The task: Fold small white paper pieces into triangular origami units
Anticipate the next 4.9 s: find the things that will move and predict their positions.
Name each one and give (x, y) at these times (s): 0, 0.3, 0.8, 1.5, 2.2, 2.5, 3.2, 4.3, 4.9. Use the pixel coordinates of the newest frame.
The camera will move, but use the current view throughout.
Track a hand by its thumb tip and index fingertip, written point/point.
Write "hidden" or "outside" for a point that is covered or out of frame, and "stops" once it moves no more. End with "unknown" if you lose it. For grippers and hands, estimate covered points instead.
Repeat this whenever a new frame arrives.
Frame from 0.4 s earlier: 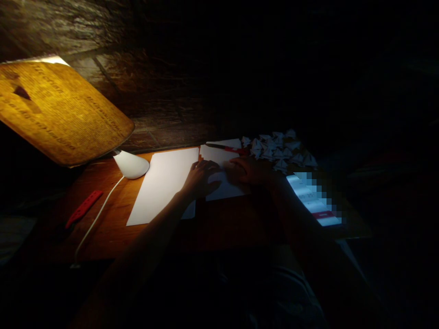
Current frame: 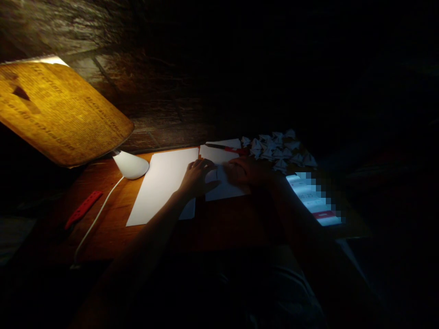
left hand: (218, 182)/(218, 169) (218, 182)/(218, 169) (218, 182)/(219, 170) (217, 180)/(217, 166) (217, 174)/(217, 174) (216, 172)/(217, 173) (211, 173)/(213, 169) (214, 175)/(216, 166) (212, 179)/(218, 173)
right hand: (233, 182)/(226, 167) (232, 183)/(226, 166) (232, 183)/(225, 168) (226, 178)/(221, 170) (222, 174)/(223, 164) (220, 172)/(221, 165) (228, 169)/(226, 164) (226, 175)/(221, 168) (226, 175)/(223, 171)

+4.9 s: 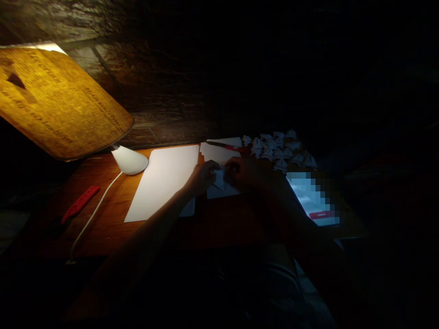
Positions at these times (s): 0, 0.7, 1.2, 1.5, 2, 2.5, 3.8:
left hand: (212, 177)/(219, 171) (211, 174)/(216, 173) (218, 180)/(226, 180) (218, 182)/(226, 181) (216, 185)/(226, 184) (214, 185)/(224, 182) (211, 184)/(220, 186)
right hand: (226, 173)/(223, 169) (233, 173)/(227, 173) (235, 173)/(227, 174) (235, 176)/(227, 176) (232, 178)/(227, 177) (231, 180)/(225, 179) (230, 182)/(224, 181)

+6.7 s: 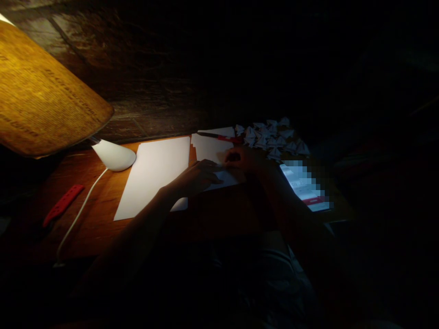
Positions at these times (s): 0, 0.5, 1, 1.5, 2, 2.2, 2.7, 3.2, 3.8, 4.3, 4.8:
small white origami paper: (222, 174) (220, 170) (219, 172) (219, 170) (218, 171) (217, 172) (214, 174) (214, 173) (214, 171) (213, 169) (213, 167)
left hand: (207, 180)/(221, 185) (206, 180)/(221, 184) (206, 182)/(221, 185) (205, 181)/(220, 185) (205, 185)/(221, 185) (204, 186)/(220, 186) (203, 184)/(220, 176) (202, 183)/(218, 181) (202, 179)/(216, 178) (205, 174)/(212, 176) (211, 173)/(214, 174)
right hand: (225, 167)/(224, 164) (225, 166)/(223, 164) (223, 168)/(224, 165) (222, 167)/(224, 164) (221, 177)/(222, 164) (222, 178)/(223, 165) (222, 180)/(222, 164) (221, 181)/(222, 165) (221, 183)/(222, 165) (221, 181)/(222, 164) (221, 166)/(222, 163)

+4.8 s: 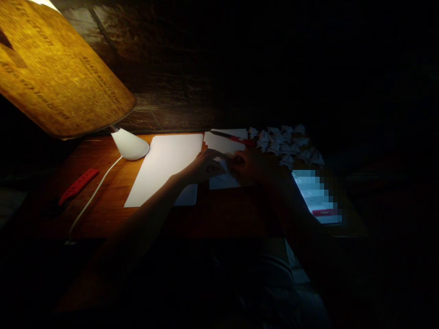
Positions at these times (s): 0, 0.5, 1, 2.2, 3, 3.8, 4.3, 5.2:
left hand: (221, 172)/(224, 174) (217, 173)/(222, 174) (214, 174)/(220, 173) stops
right hand: (231, 166)/(232, 163) (230, 167)/(232, 165) (230, 167)/(233, 164) (228, 168)/(233, 163) (225, 164)/(233, 162) (233, 162)/(233, 161) (235, 164)/(233, 162) (240, 151)/(232, 145)

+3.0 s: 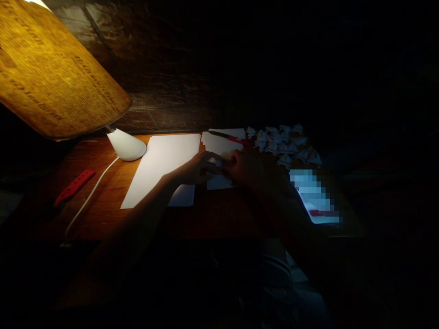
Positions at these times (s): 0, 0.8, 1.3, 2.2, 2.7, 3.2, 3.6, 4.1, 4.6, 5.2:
left hand: (213, 175)/(218, 176) (213, 175)/(218, 175) (211, 175)/(220, 174) (210, 177)/(221, 176) (211, 176)/(222, 174) (211, 177)/(219, 174) (211, 176)/(217, 173) (212, 175)/(216, 174) (210, 174)/(211, 177) (209, 177)/(206, 179)
right hand: (222, 164)/(231, 162) (231, 162)/(231, 161) (232, 164)/(231, 162) (238, 151)/(229, 145) (221, 169)/(220, 161) (216, 171)/(216, 160) (212, 171)/(213, 158) (217, 172)/(216, 156) (225, 168)/(222, 152) (231, 165)/(227, 151)

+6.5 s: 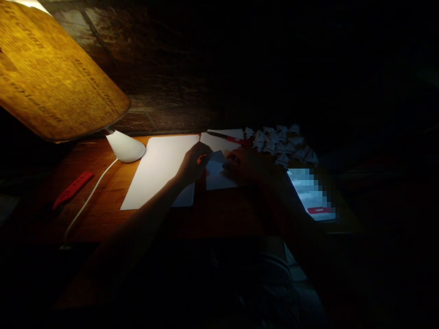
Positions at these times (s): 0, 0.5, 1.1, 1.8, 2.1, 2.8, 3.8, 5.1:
small white origami paper: (215, 163) (214, 153) (214, 155) (216, 159) (218, 158) (219, 164) (220, 156) (213, 166)
left hand: (209, 155)/(212, 157) (213, 157)/(210, 148) (214, 162)/(210, 149) (215, 164)/(214, 158) (218, 164)/(214, 161) (218, 166)/(225, 159) (211, 152)/(211, 143) (205, 150)/(204, 160)
right hand: (224, 165)/(227, 162) (227, 163)/(226, 163) (220, 168)/(222, 158) (220, 162)/(226, 163) (224, 158)/(228, 159) (228, 155)/(224, 156) (224, 150)/(233, 160) (213, 167)/(223, 173)

